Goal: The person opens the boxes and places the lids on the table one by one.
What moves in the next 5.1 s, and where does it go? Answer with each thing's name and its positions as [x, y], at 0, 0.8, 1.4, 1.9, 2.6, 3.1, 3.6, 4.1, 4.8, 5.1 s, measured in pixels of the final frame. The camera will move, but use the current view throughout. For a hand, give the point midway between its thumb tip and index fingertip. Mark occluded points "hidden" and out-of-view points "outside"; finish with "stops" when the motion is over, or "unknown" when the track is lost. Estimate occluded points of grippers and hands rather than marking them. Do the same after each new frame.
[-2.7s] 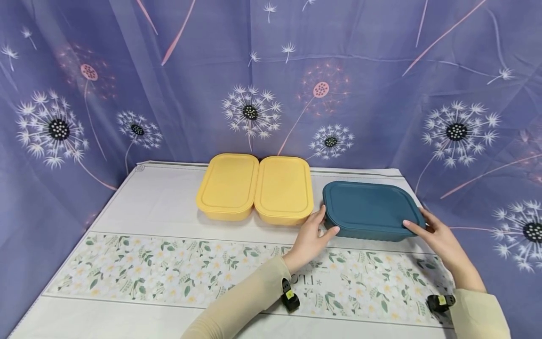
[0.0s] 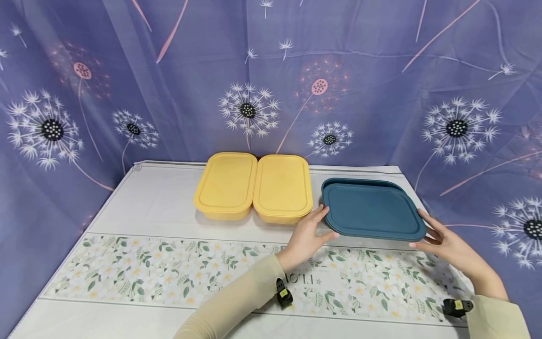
teal plastic lid: [373, 210] [377, 209] [377, 207] [377, 206] [380, 204] [381, 201] [384, 199] [389, 195] stops
left hand: [336, 219] [340, 215] [337, 210] [333, 207] [333, 204] [330, 201] [327, 197] [328, 195] stops
right hand: [420, 225] [426, 220] [428, 220] [430, 217] [437, 211] [439, 206] [443, 203] [451, 199] stops

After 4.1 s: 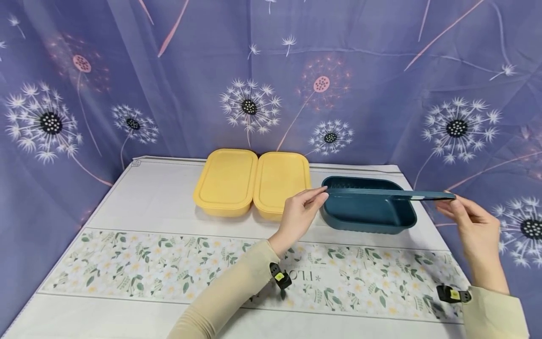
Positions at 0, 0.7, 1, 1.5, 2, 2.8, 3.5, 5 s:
teal plastic lid: [390, 194] [392, 193] [391, 194] [393, 195] [392, 201] [392, 218] [386, 236] [384, 257]
left hand: [330, 193] [330, 192] [329, 191] [331, 192] [333, 196] [340, 206] [338, 221] [338, 238]
right hand: [451, 198] [455, 196] [452, 197] [458, 197] [459, 196] [453, 200] [436, 217] [430, 239]

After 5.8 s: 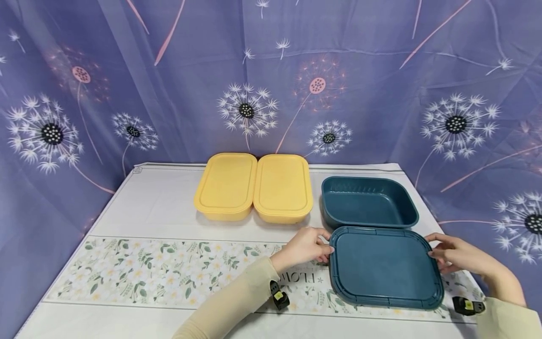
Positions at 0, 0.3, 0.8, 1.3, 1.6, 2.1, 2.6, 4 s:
teal plastic lid: [384, 266] [384, 263] [384, 253] [382, 247] [382, 246] [384, 249] [385, 250] [390, 253]
teal plastic box: [368, 202] [368, 202] [366, 195] [363, 191] stops
left hand: [337, 247] [337, 245] [338, 237] [337, 231] [337, 231] [340, 236] [338, 242] [343, 237]
right hand: [431, 246] [429, 243] [425, 233] [423, 226] [423, 226] [422, 230] [422, 231] [429, 235]

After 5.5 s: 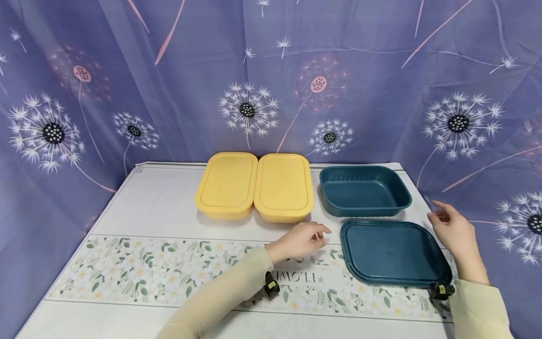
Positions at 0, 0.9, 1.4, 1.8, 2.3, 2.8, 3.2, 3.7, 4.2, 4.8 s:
yellow lidded box: [284, 187] [284, 187] [284, 187] [284, 187] [283, 187] [283, 186] [278, 186] [271, 185] [275, 187] [278, 189]
yellow lidded box: [228, 185] [228, 185] [228, 185] [228, 185] [228, 185] [228, 185] [222, 184] [214, 184] stops
left hand: [332, 237] [283, 210] [271, 205] [270, 206] [271, 209] [269, 212] [263, 211] [256, 211] [262, 215] [265, 218]
right hand: [435, 207] [383, 188] [345, 184] [316, 200] [307, 209] [306, 211] [300, 210] [294, 211] [300, 215] [301, 219]

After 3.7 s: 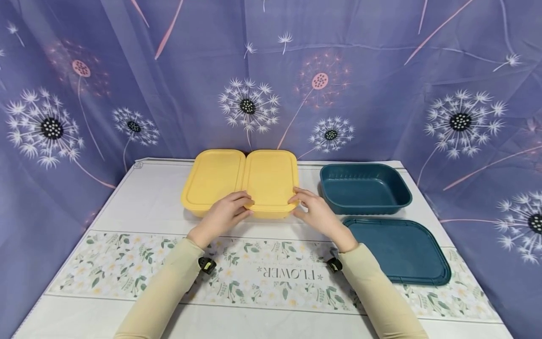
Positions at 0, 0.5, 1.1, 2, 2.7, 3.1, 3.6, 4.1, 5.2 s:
yellow lidded box: [271, 183] [275, 185] [279, 186] [279, 188] [279, 189] [281, 190] [280, 190] [279, 191] [267, 191]
yellow lidded box: [214, 181] [214, 182] [214, 182] [214, 182] [214, 182] [214, 182] [214, 182] [214, 182] [196, 185]
left hand: [256, 208] [262, 213] [265, 215] [267, 216] [273, 220] [272, 221] [270, 221] [275, 222] [265, 215]
right hand: [294, 208] [300, 213] [302, 217] [301, 216] [302, 217] [296, 220] [299, 219] [305, 218] [297, 216]

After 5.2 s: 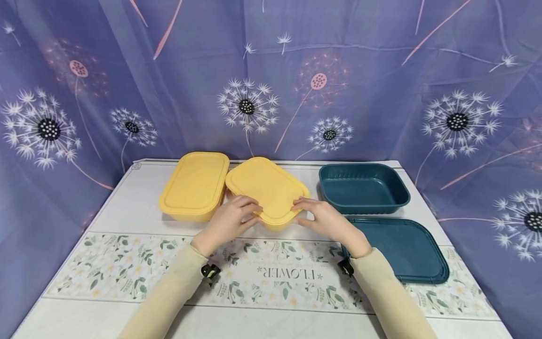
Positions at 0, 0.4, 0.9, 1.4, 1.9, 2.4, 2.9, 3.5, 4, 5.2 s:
left hand: [265, 215] [247, 200] [249, 203] [255, 208] [257, 210] [257, 207] [256, 205] [237, 204] [239, 208] [235, 201]
right hand: [296, 216] [288, 223] [293, 220] [302, 212] [302, 210] [300, 205] [298, 201] [298, 205] stops

